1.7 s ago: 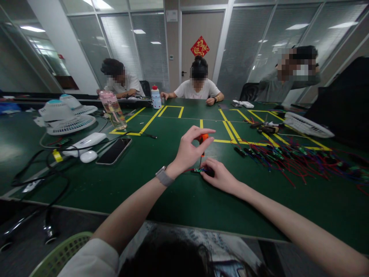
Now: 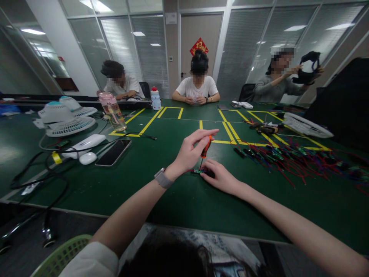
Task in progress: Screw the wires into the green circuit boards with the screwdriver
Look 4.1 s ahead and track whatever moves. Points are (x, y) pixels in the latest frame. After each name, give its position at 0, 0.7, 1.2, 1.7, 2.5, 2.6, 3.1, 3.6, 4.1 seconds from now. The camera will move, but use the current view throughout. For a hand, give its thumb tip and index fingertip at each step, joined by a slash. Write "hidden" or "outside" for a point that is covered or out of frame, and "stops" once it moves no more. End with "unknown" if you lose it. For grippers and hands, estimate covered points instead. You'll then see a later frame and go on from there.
left hand: (212, 139)/(220, 133) (208, 136)/(214, 131) (207, 135)/(214, 129) (208, 136)/(210, 133) (208, 137)/(216, 131) (208, 137)/(215, 130) (212, 140)/(214, 134) (207, 136)/(215, 132) (206, 135)/(213, 127)

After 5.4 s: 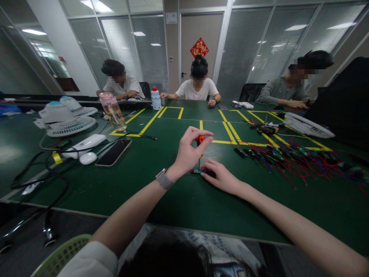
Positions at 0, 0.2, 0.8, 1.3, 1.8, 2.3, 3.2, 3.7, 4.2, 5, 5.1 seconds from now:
left hand: (209, 137)/(213, 134) (204, 135)/(212, 128) (209, 137)/(215, 136) (204, 134)/(211, 126) (207, 136)/(214, 129) (207, 135)/(211, 128) (210, 139)/(214, 133) stops

